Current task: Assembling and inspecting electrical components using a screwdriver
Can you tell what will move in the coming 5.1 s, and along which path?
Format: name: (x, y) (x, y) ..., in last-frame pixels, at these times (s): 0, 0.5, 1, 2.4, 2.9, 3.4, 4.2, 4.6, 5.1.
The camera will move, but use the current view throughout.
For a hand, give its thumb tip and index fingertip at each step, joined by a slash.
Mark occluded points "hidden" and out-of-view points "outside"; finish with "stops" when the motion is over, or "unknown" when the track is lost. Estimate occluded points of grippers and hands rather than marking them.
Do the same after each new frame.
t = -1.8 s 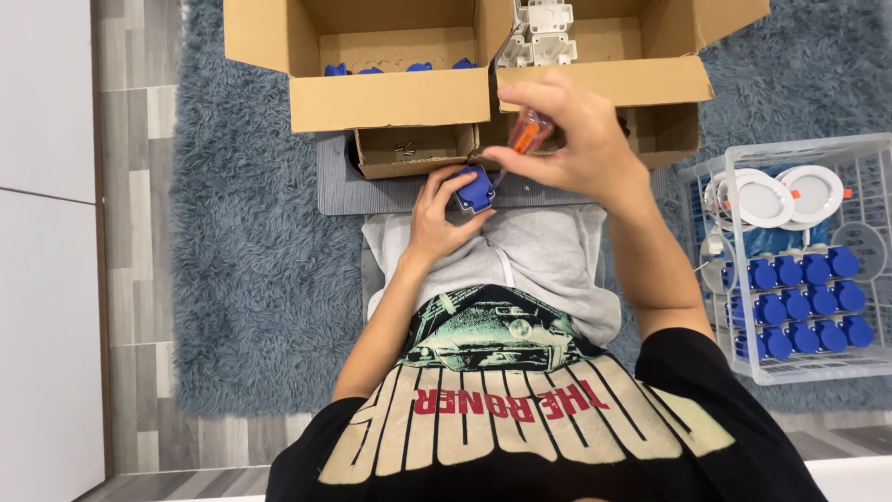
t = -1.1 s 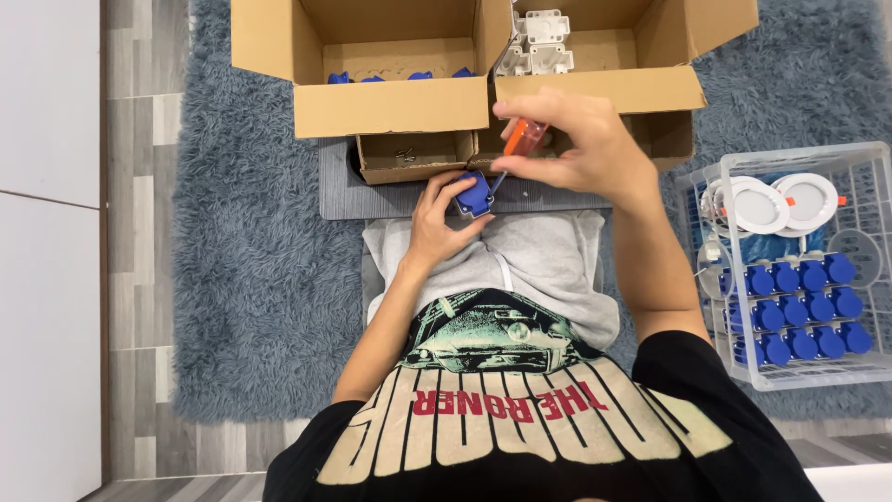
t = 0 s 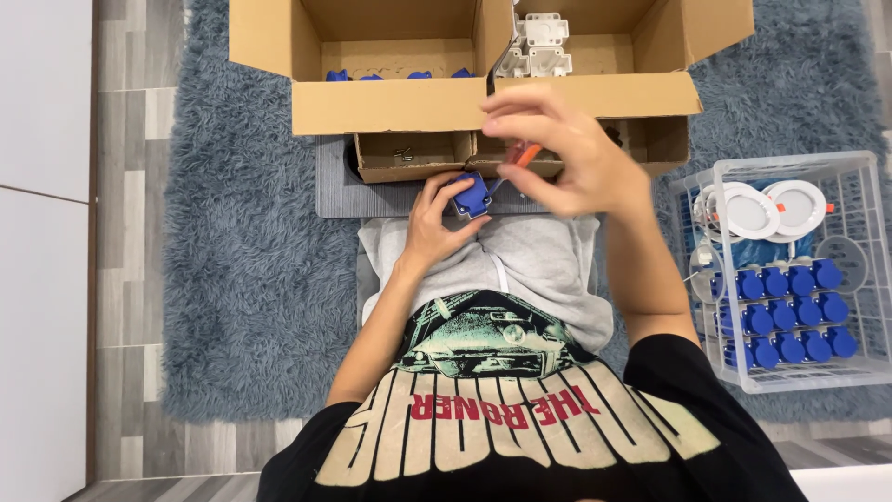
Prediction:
orange-handled screwdriver: (514, 163) (510, 159) (513, 174) (517, 186) (517, 168) (519, 175) (475, 295) (471, 261) (466, 253)
assembled blue and white socket: (471, 195) (469, 195) (471, 196) (471, 195) (471, 195) (471, 195) (469, 198) (460, 207) (491, 226)
left hand: (486, 219)/(470, 181) (489, 217)/(472, 181) (488, 218)/(472, 181) (488, 217)/(473, 181) (488, 217)/(473, 180) (487, 217)/(472, 181) (486, 220)/(471, 183) (473, 223)/(453, 178) (501, 258)/(487, 207)
right hand: (506, 164)/(489, 128) (485, 148)/(488, 107) (518, 175)/(500, 150) (525, 184)/(511, 171) (498, 165)/(507, 122) (511, 187)/(509, 146) (481, 288)/(442, 272) (470, 271)/(457, 253) (533, 223)/(516, 189)

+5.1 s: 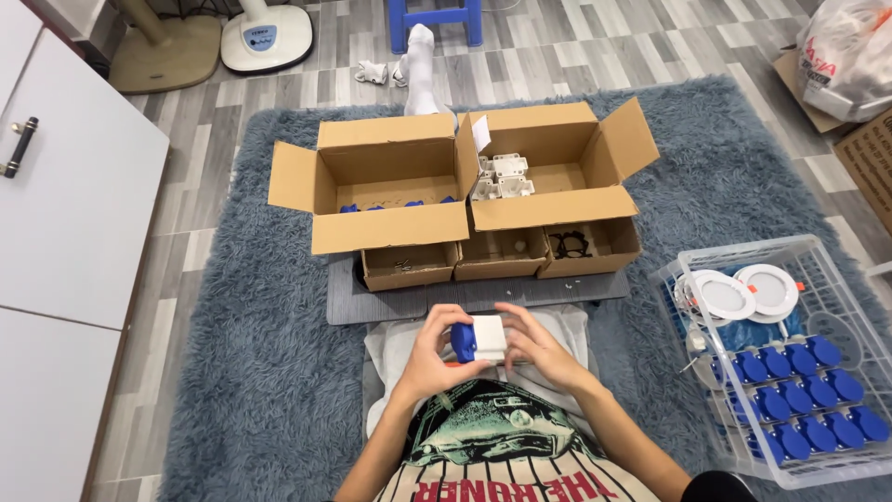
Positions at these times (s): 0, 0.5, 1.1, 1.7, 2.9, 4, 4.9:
right hand: (515, 333)/(498, 305) (497, 354)/(499, 310) (506, 339)/(493, 312) (495, 370)/(497, 316) (493, 370)/(493, 328) (494, 374)/(494, 325) (498, 360)/(492, 327)

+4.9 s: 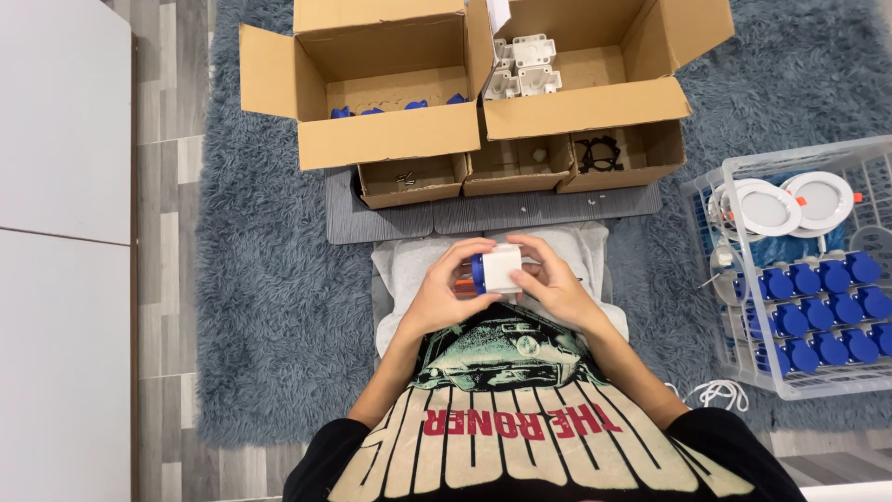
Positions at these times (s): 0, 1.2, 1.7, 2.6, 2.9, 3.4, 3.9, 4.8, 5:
orange-handled screwdriver: (467, 284) hidden hidden (513, 296) (505, 282) (496, 285) stops
assembled blue and white socket: (498, 271) (520, 265) (520, 270) (746, 353) (796, 372) (792, 368) (792, 357) stops
blue socket cover: (372, 112) (372, 112) (372, 112) (372, 112) (372, 112) (372, 112) (372, 101) (371, 85) (377, 83)
left hand: (501, 299)/(491, 246) (499, 281)/(495, 243) (486, 290)/(479, 263) (510, 302)/(511, 277) (511, 291)/(509, 268) (459, 200)/(457, 173) (392, 117)/(358, 96) (369, 114)/(360, 70) (389, 112)/(368, 68)
right hand: (515, 273)/(509, 235) (503, 295)/(521, 242) (508, 303)/(521, 252) unknown

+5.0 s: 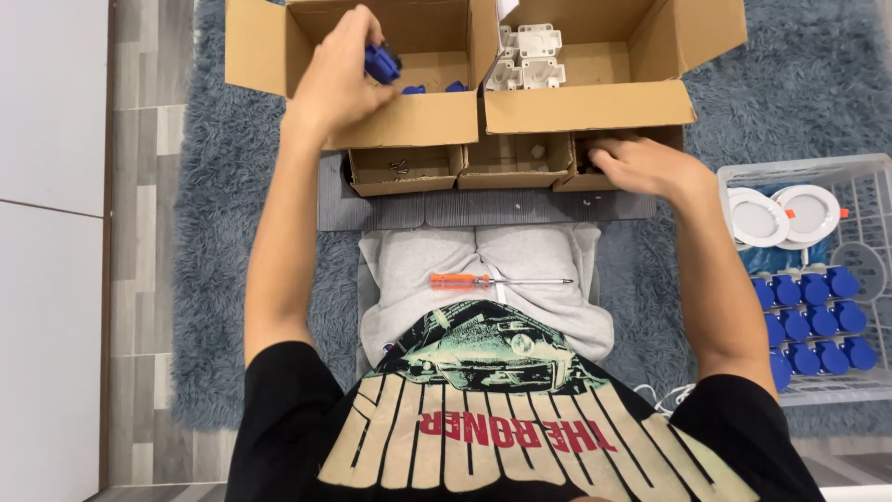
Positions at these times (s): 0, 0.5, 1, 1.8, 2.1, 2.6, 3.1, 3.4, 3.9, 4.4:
blue socket cover: (381, 63) (449, 213) (470, 221) (481, 211) stops
black rubber gasket: (588, 156) (600, 163) (615, 159) (500, 234) (490, 232) (489, 237) (487, 223) (485, 215) stops
left hand: (391, 94)/(372, 46) (462, 231)/(433, 214) (480, 245)/(456, 237) (488, 248)/(496, 241) (472, 238)/(480, 243) (472, 238)/(476, 243) (471, 230)/(474, 232) (471, 225)/(474, 219) (473, 217)/(478, 218) (474, 215)/(475, 216)
right hand: (603, 156)/(600, 156) (603, 177)/(615, 151) (614, 157)/(611, 145) (510, 234)/(514, 213) (504, 243)/(502, 219) (503, 240)/(502, 235) (506, 226)/(504, 224) (504, 222)/(502, 214) (504, 213)/(502, 212) (502, 213)/(500, 213)

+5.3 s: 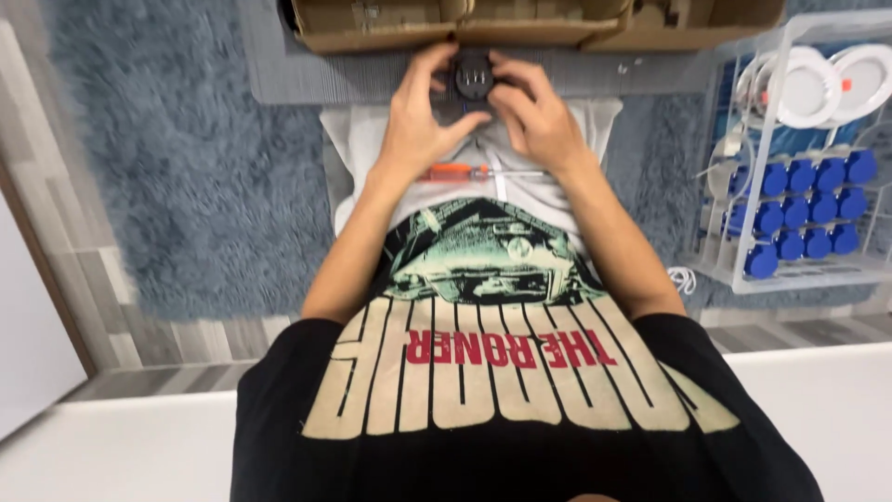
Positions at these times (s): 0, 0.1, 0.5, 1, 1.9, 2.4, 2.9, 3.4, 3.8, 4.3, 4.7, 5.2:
blue socket cover: (472, 78) (473, 85) (467, 89) (468, 62) (456, 74) (415, 90) (427, 109) (458, 110) (460, 111) (423, 149) (423, 141) (423, 130)
black rubber gasket: (472, 84) (473, 92) (470, 96) (470, 69) (457, 78) (422, 84) hidden hidden hidden hidden hidden hidden
white socket housing: outside outside outside outside outside (516, 75) (478, 94) (478, 80) (477, 74) (451, 130) (445, 116) (450, 114)
left hand: (486, 120)/(451, 50) (486, 123)/(449, 54) (479, 125)/(449, 63) (479, 101)/(451, 33) (468, 102)/(440, 35) (440, 123)/(396, 54) (459, 132)/(416, 68) (478, 135)/(438, 71) (482, 138)/(443, 69) (428, 151)/(440, 70) (435, 138)/(434, 73) (432, 120)/(439, 75)
right hand: (494, 103)/(493, 100) (491, 107)/(492, 104) (487, 113)/(488, 109) outside outside (514, 107)/(526, 54) (474, 125)/(479, 71) (461, 120)/(473, 68) (456, 129)/(465, 79) (439, 162)/(430, 111) outside outside

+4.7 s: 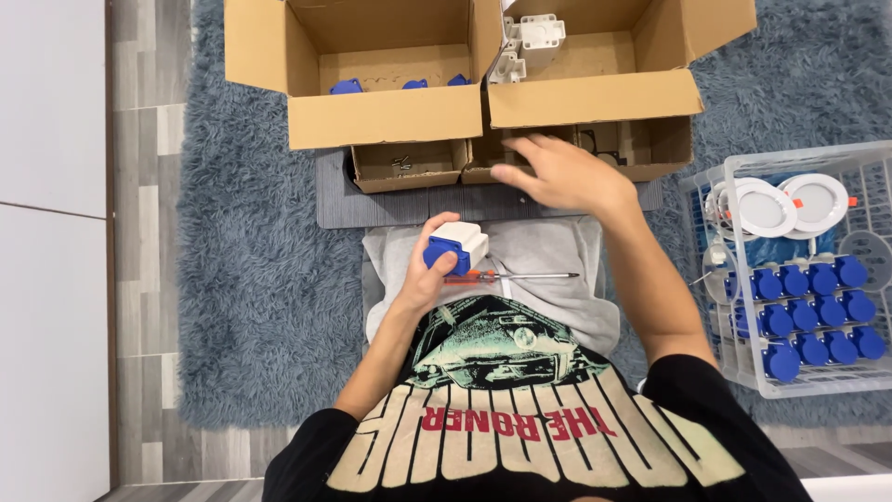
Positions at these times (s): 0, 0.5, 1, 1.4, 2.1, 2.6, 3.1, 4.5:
blue socket cover: (446, 255) (446, 251) (451, 253) (454, 258) (444, 249) (450, 255) (461, 261) (492, 268)
white socket housing: (464, 241) (469, 242) (472, 244) (474, 247) (465, 236) (466, 239) (474, 243) (496, 244)
small white plastic plug: hidden hidden hidden hidden (487, 229) (489, 244) (498, 254) (520, 249)
left hand: (457, 257)/(457, 215) (455, 246)/(461, 217) (462, 249)/(463, 226) (468, 247)/(467, 226) (458, 244)/(456, 221) (472, 252)/(461, 223) (497, 271)/(477, 231) (517, 280)/(497, 232)
right hand: (494, 169)/(509, 148) (486, 150)/(495, 153) (503, 138)/(529, 140) (518, 130)/(525, 128) (493, 239)/(485, 225) (492, 253)/(487, 243) (501, 258)/(499, 256) (518, 257)/(522, 250)

